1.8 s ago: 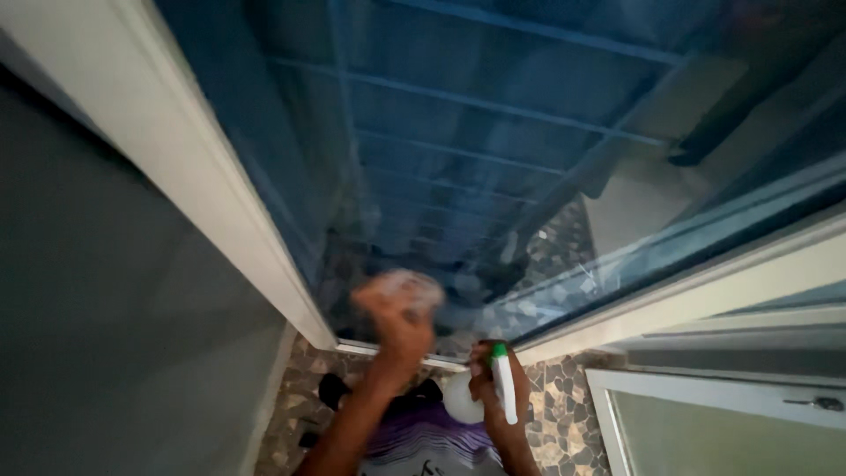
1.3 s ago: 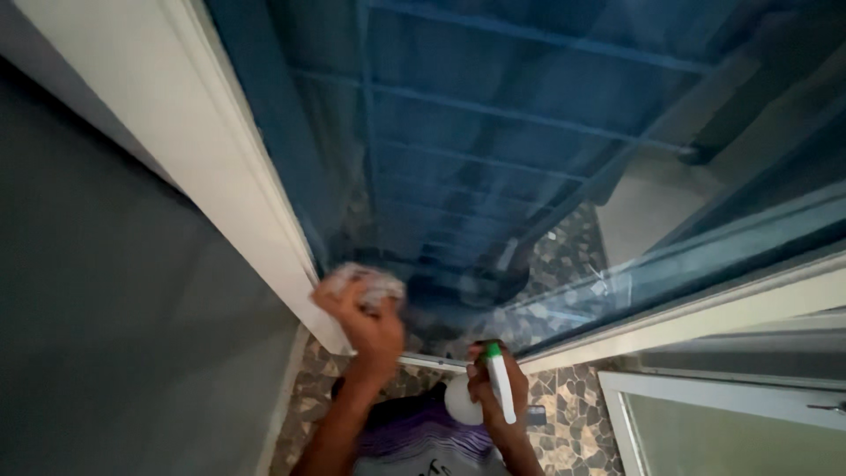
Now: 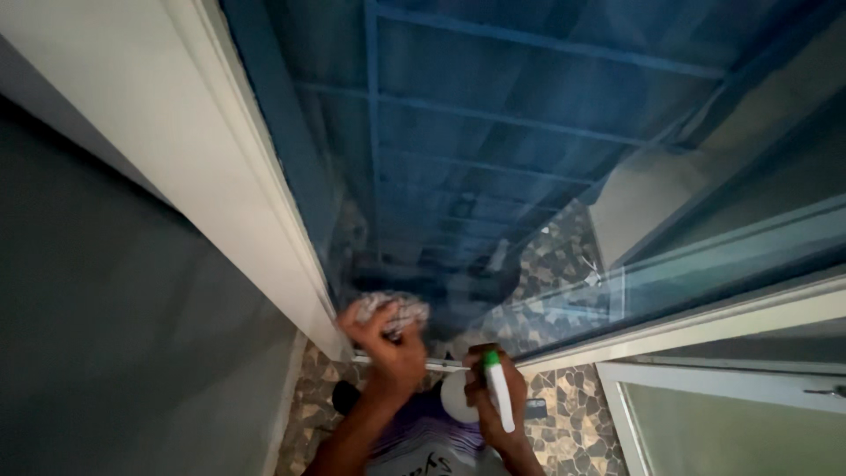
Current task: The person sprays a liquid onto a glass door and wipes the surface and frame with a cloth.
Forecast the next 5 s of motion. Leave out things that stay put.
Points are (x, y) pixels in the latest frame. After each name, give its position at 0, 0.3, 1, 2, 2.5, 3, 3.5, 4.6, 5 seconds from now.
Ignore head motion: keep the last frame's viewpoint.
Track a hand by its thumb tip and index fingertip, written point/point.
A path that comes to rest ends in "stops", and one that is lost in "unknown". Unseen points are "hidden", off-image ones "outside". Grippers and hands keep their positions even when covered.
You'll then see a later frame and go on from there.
white spray bottle with green nozzle: (480, 394) (491, 391) (507, 388) (493, 383) (489, 388) (492, 384) (491, 388) (511, 395) (530, 398)
checkered cloth: (393, 311) (460, 338) (413, 332) (445, 313) (408, 294) (390, 281) (387, 299) (478, 305) (443, 322)
left hand: (404, 313)/(390, 307) (471, 342)/(477, 334) (440, 333)/(436, 323) (460, 317)/(459, 303) (427, 300)/(425, 289) (407, 290)/(397, 281) (400, 303)/(395, 294) (497, 315)/(500, 299) (461, 326)/(464, 316)
right hand: (478, 381)/(469, 358) (499, 376)/(499, 349) (510, 368)/(509, 345) (490, 363)/(489, 340) (484, 367)/(481, 348) (489, 365)/(487, 343) (488, 367)/(487, 345) (524, 377)/(527, 353) (549, 377)/(555, 365)

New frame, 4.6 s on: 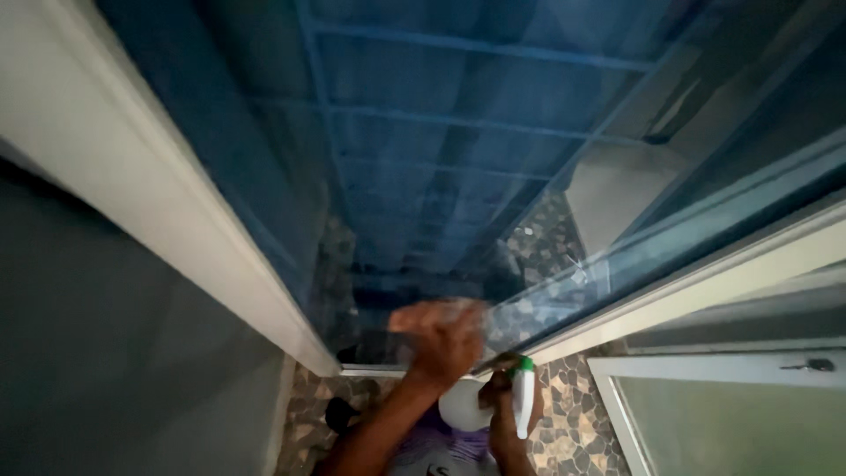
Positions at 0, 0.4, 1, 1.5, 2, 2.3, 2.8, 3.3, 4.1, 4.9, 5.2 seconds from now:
white spray bottle with green nozzle: (489, 402) (507, 404) (522, 398) (519, 400) (488, 414) (471, 413) (391, 398) (315, 400) (268, 396) (246, 398) (247, 395)
checkered cloth: (451, 315) (419, 333) (428, 334) (480, 329) (450, 359) (435, 365) (381, 342) (324, 346) (409, 317) (300, 331) (263, 302)
left hand: (470, 323)/(471, 307) (437, 337)/(439, 326) (444, 340)/(449, 326) (497, 340)/(491, 323) (421, 343)/(440, 333) (387, 363)/(415, 341) (407, 417)/(364, 384) (332, 396)/(305, 371) (283, 372)/(280, 358) (255, 374)/(258, 358) (259, 374)/(260, 360)
right hand: (501, 383)/(503, 358) (525, 381)/(531, 369) (538, 382)/(538, 357) (509, 384)/(508, 359) (459, 419)/(449, 405) (444, 409)/(435, 401) (375, 392)/(364, 361) (295, 443)/(299, 369) (395, 344)/(390, 339) (317, 339)/(307, 327) (290, 320)/(285, 306)

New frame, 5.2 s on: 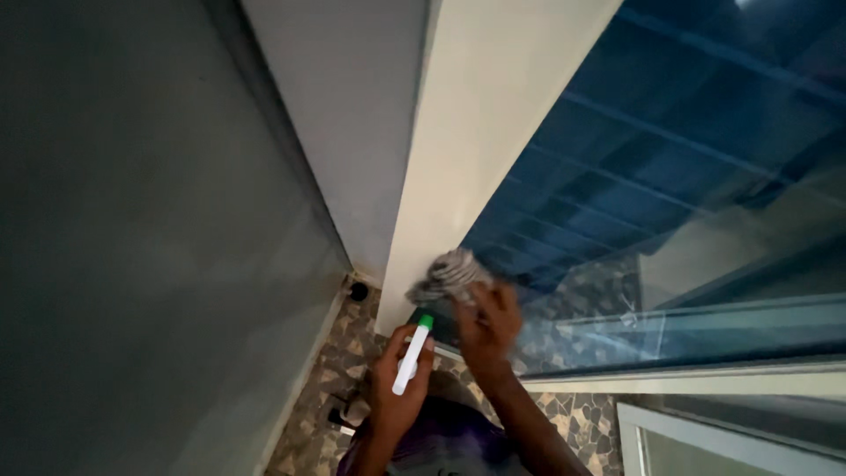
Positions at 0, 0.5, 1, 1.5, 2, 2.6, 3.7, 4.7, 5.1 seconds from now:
white spray bottle with green nozzle: (412, 360) (417, 365) (416, 366) (398, 366) (402, 372) (397, 370) (375, 380) (397, 381) (392, 384)
checkered cloth: (449, 278) (511, 322) (545, 314) (440, 314) (452, 282) (456, 322) (448, 247) (517, 261) (441, 313)
left hand: (431, 344)/(426, 330) (436, 348)/(433, 330) (425, 358)/(426, 329) (409, 361)/(410, 335) (417, 363)/(415, 334) (419, 348)/(415, 335) (395, 354)/(393, 340) (418, 357)/(414, 342) (411, 359)/(409, 343)
right hand: (466, 302)/(476, 289) (515, 326)/(523, 327) (542, 319)/(564, 319) (449, 326)/(450, 316) (457, 301)/(470, 293) (462, 338)/(469, 323) (436, 280)/(457, 268) (514, 273)/(531, 269) (442, 327)/(449, 312)

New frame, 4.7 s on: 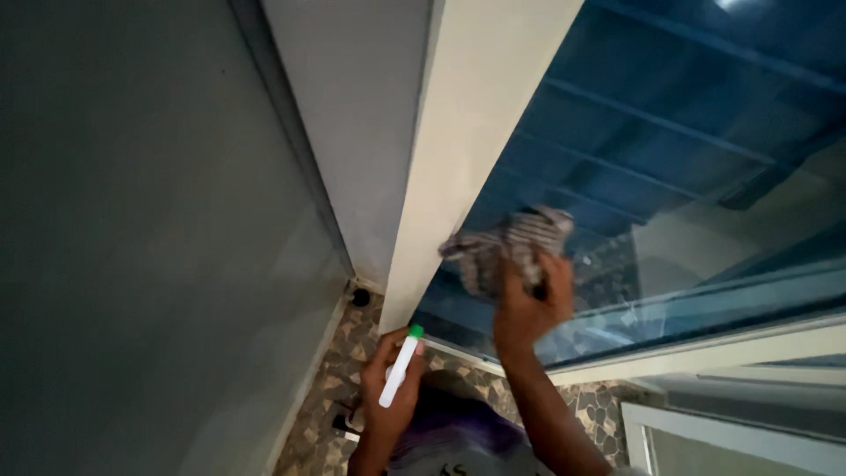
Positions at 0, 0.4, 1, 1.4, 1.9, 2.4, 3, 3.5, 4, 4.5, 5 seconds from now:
checkered cloth: (513, 246) (440, 305) (426, 295) (454, 309) (451, 243) (488, 250) (431, 311) (500, 260) (456, 297) (438, 292) (475, 315)
right hand: (510, 258)/(527, 253) (442, 319)/(448, 304) (429, 311)/(431, 302) (462, 325)/(465, 314) (443, 261)/(460, 258) (482, 263)/(502, 261) (430, 325)/(438, 317) (497, 272)/(512, 270) (455, 309)/(469, 304) (439, 307)/(446, 295) (474, 320)/(481, 320)

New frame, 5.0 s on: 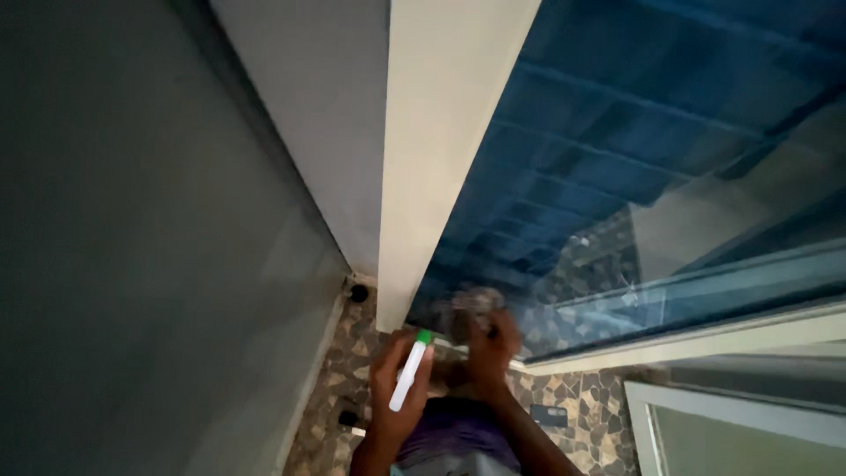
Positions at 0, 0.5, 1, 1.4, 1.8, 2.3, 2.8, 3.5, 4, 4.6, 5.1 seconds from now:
white spray bottle with green nozzle: (410, 374) (395, 380) (417, 382) (457, 379) (504, 387) (486, 390) (504, 392) (540, 399) (526, 397) (549, 405) (564, 410)
checkered cloth: (475, 308) (430, 276) (450, 248) (508, 329) (565, 352) (513, 308) (600, 310) (600, 359) (563, 329) (661, 370) (740, 363)
left hand: (427, 348)/(425, 336) (413, 349)/(409, 336) (434, 350)/(427, 337) (479, 355)/(475, 344) (527, 370)/(524, 359) (511, 364)/(505, 352) (527, 367)/(521, 353) (568, 386)/(565, 374) (552, 381)/(550, 368) (575, 391)/(569, 378) (591, 397)/(587, 384)
right hand: (473, 313)/(481, 312) (431, 291)/(436, 280) (455, 266)/(464, 252) (510, 341)/(520, 327) (574, 361)/(583, 361) (520, 323)/(531, 317) (585, 312)/(598, 313) (611, 365)/(623, 368) (566, 339)/(573, 328) (640, 371)/(668, 370) (713, 358)/(757, 362)

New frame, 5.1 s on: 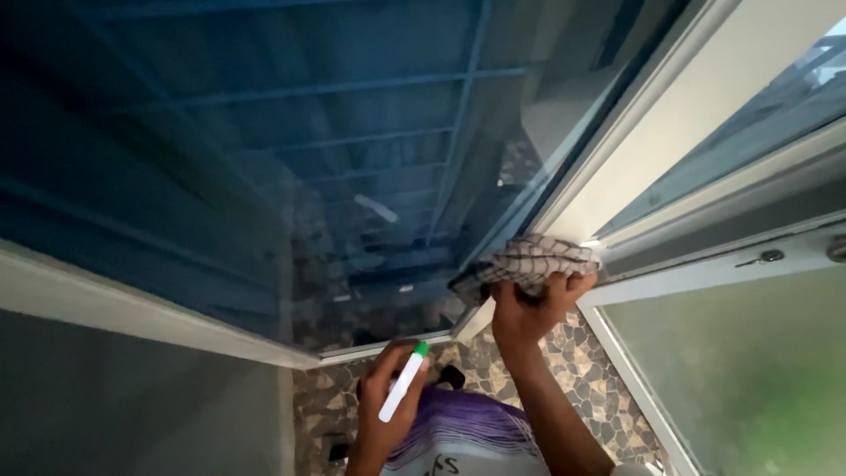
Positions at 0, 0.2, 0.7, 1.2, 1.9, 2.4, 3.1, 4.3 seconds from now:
white spray bottle with green nozzle: (402, 385) (407, 386) (424, 382) (419, 388) (411, 378) (403, 383) (398, 386) (387, 391)
checkered cloth: (527, 266) (495, 296) (471, 320) (565, 276) (531, 286) (488, 316) (474, 320) (460, 309)
left hand: (422, 360)/(420, 347) (428, 362)/(427, 348) (450, 362)/(450, 352) (442, 366)/(441, 353) (433, 357)/(431, 347) (424, 364)/(423, 354) (418, 362)/(416, 349) (407, 365)/(405, 353)
right hand: (509, 271)/(536, 260) (477, 294)/(483, 292) (464, 336)/(465, 327) (533, 288)/(573, 283) (518, 295)/(526, 286) (485, 323)/(476, 318) (473, 328)/(468, 324) (450, 314)/(445, 317)

